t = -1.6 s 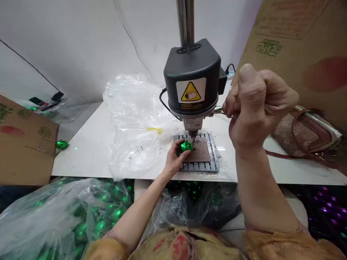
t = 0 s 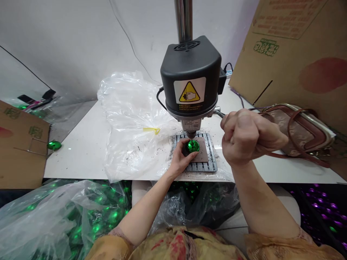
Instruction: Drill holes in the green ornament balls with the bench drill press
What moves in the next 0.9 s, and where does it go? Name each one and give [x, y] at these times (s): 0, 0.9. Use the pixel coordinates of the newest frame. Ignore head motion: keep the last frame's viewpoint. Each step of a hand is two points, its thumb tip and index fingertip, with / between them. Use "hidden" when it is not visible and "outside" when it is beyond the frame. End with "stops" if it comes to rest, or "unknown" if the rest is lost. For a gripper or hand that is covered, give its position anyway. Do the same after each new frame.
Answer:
right hand: [238, 115]/[245, 141] [244, 83]/[246, 122]

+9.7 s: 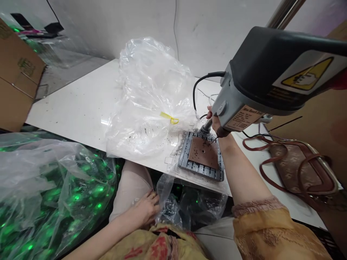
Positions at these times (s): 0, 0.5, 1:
clear plastic bag partly filled with green balls: [190, 204] [182, 209] [187, 206]
left hand: [155, 216]/[160, 212] [142, 238]/[150, 213] [146, 217]/[145, 215]

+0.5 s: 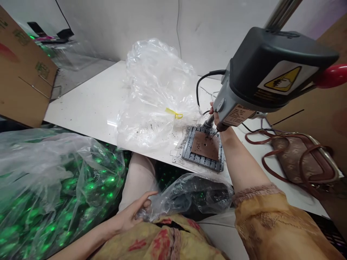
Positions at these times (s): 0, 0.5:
left hand: [151, 220]/[157, 200] [154, 202]/[153, 200]

